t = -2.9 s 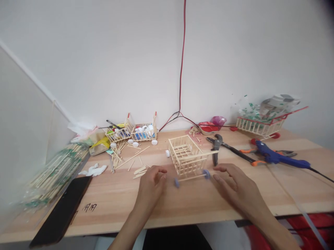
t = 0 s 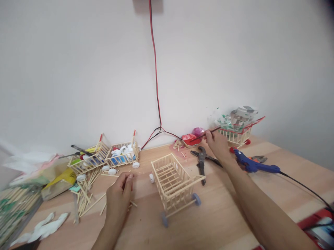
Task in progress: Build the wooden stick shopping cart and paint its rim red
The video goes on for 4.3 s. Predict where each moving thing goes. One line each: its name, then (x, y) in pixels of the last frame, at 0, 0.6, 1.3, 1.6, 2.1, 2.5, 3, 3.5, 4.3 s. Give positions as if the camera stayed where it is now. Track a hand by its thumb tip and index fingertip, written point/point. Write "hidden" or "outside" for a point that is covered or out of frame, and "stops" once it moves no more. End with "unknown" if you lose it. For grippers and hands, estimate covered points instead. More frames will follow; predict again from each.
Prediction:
thin dark-handled paintbrush: (207, 133) (211, 134) (219, 132) (196, 138) (181, 147) (184, 146) (190, 144) (187, 146) (182, 148)
right hand: (208, 132)/(204, 136) (211, 131)/(207, 137) (222, 127)/(216, 132) (203, 129)/(201, 135) (187, 140)/(182, 144) (189, 139)/(186, 144) (198, 134)/(197, 140) (192, 141)/(187, 145) (186, 143)/(182, 147)

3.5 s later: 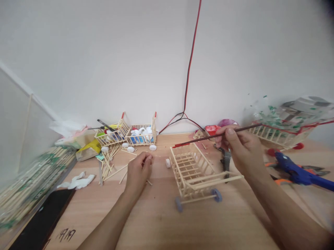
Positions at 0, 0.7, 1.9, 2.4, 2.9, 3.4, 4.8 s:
thin dark-handled paintbrush: (218, 135) (211, 137) (218, 135) (230, 131) (234, 131) (241, 129) (250, 130)
right hand: (227, 130)/(217, 134) (219, 132)/(210, 136) (227, 128)/(217, 132) (240, 123)/(229, 128) (244, 123)/(232, 127) (247, 122)/(236, 127) (250, 123)/(241, 129)

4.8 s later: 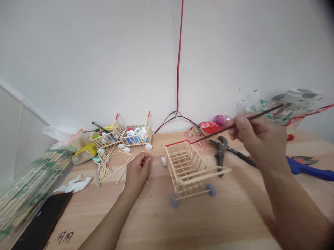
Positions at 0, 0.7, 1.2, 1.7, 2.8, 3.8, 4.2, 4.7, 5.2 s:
thin dark-handled paintbrush: (237, 124) (244, 126) (248, 127) (234, 122) (247, 120) (204, 137) (203, 136) (204, 134) (207, 135)
right hand: (236, 118)/(229, 124) (245, 119)/(237, 127) (249, 117)/(242, 126) (232, 120)/(228, 123) (248, 118)/(241, 121) (212, 129)/(208, 135) (210, 129)/(205, 133) (210, 131)/(202, 134) (212, 133)/(206, 141)

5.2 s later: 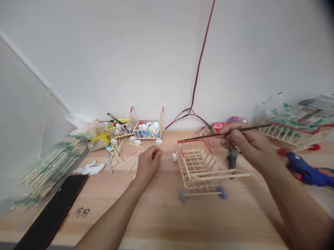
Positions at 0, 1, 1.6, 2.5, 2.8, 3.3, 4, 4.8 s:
thin dark-handled paintbrush: (225, 133) (227, 134) (230, 136) (231, 137) (235, 140) (234, 138) (236, 138) (239, 137)
right hand: (231, 131)/(223, 139) (232, 132)/(222, 138) (235, 134)/(225, 139) (234, 138)/(222, 139) (240, 139)/(229, 142) (236, 137)/(226, 139) unknown

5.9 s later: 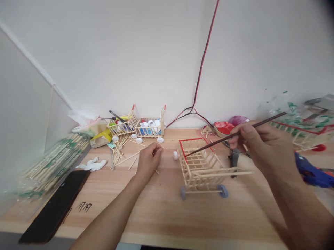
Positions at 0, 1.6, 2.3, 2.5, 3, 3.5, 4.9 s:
thin dark-handled paintbrush: (235, 135) hidden (231, 142) (233, 140) (232, 134) (240, 143) (232, 138)

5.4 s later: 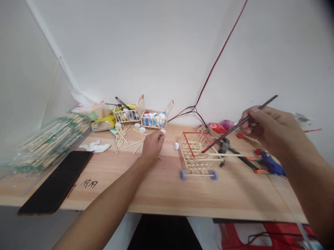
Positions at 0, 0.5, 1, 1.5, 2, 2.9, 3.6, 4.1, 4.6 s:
thin dark-handled paintbrush: (240, 124) (252, 125) (258, 123) (274, 120) (256, 124) (253, 122) (256, 120) (268, 125) (255, 123)
right hand: (245, 110)/(244, 119) (255, 111)/(255, 119) (262, 110)/(257, 122) (281, 110)/(274, 120) (263, 115)/(254, 124) (259, 113)/(251, 123) (261, 112)/(252, 121) (272, 120)/(259, 127) (260, 113)/(254, 122)

